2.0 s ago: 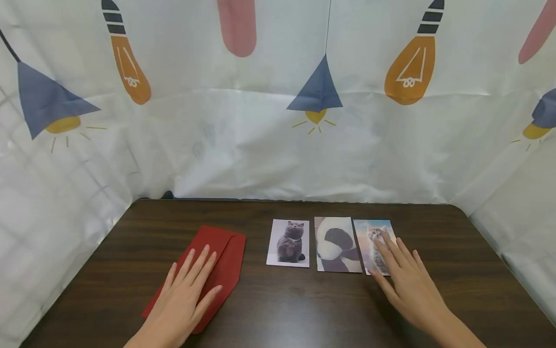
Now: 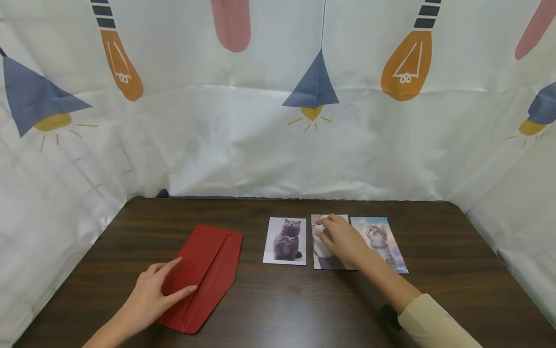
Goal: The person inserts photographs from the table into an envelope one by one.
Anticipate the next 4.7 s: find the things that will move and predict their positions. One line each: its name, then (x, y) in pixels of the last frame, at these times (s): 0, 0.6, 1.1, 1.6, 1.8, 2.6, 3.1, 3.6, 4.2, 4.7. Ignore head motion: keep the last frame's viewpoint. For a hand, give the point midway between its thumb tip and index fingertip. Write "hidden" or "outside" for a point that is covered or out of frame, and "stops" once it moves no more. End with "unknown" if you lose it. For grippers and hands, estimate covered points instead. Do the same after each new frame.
red envelope: (201, 277) (203, 278) (204, 279) (205, 279) (205, 279) (204, 278) (205, 276) (203, 275) (205, 268) (211, 260)
left hand: (176, 275) (180, 277) (181, 277) (181, 277) (182, 278) (181, 279) (180, 280) (179, 280) (181, 273) (189, 265)
right hand: (308, 231) (302, 224) (297, 224) (297, 225) (297, 224) (296, 218) (296, 219) stops

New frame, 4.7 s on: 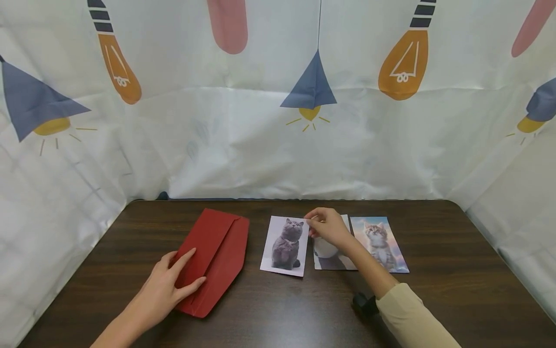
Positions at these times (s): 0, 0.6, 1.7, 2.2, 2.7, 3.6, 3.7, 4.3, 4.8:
red envelope: (210, 262) (219, 252) (233, 239) (237, 238) (240, 236) stops
gray cat photo: (285, 246) (283, 243) (271, 241) (268, 240) (268, 238) (263, 239) (261, 239) (258, 239) (256, 240)
left hand: (189, 267) (198, 259) (216, 248) (221, 246) (225, 245) stops
right hand: (299, 222) (298, 219) (285, 216) (283, 216) (282, 214) (275, 214) (273, 214) (268, 214) (264, 215)

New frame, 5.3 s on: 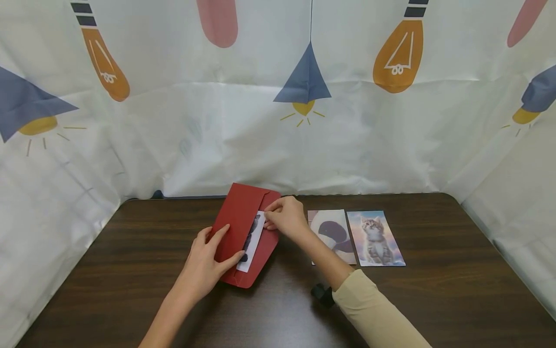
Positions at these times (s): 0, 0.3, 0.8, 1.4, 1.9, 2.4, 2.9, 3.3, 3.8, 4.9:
right hand: (255, 214) (253, 215) (253, 215) (258, 214) (259, 216) (278, 207) (290, 205) (293, 203) (296, 204) (313, 202)

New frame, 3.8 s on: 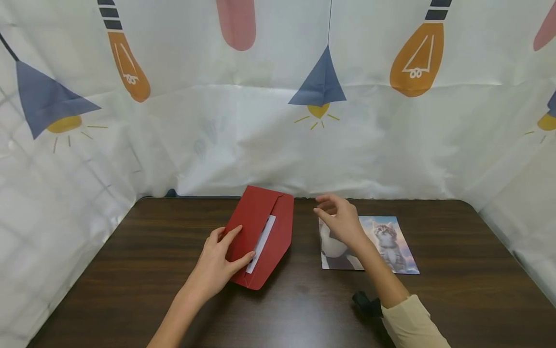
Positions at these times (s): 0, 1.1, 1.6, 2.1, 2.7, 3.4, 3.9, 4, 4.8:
right hand: (308, 206) (325, 205) (333, 205) (340, 206) (346, 213) stops

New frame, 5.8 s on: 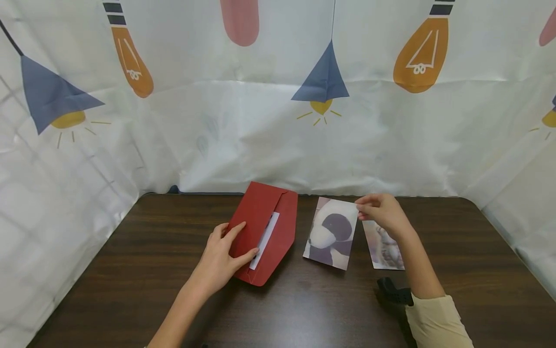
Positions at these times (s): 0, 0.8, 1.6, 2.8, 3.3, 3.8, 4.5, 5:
gray cat photo: (264, 240) (265, 243) (270, 245) (275, 246) (266, 269) (264, 273) (263, 275) hidden
panda photo: (331, 233) (330, 233) (321, 237) (305, 241) (296, 244) (291, 244) (287, 246) (285, 247)
left hand: (240, 240) (242, 242) (247, 245) (253, 246) stops
right hand: (350, 207) (350, 205) (340, 207) (324, 211) (317, 214) (313, 215) (309, 219) (307, 220)

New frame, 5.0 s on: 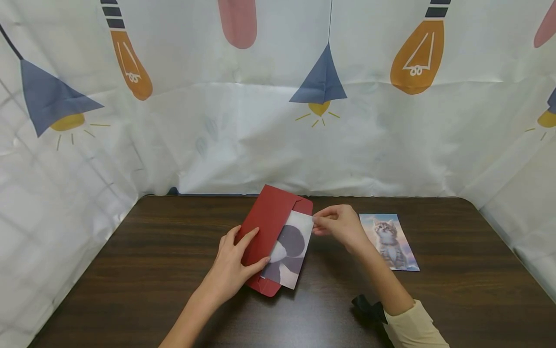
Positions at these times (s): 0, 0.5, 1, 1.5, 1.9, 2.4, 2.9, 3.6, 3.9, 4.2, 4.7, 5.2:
red envelope: (268, 236) (270, 237) (273, 238) (275, 239) (277, 241) stops
right hand: (305, 220) (302, 220) (298, 223) (295, 225) (292, 226) (290, 227) (290, 226) (304, 215) (312, 209) (321, 204) (340, 196) (357, 195)

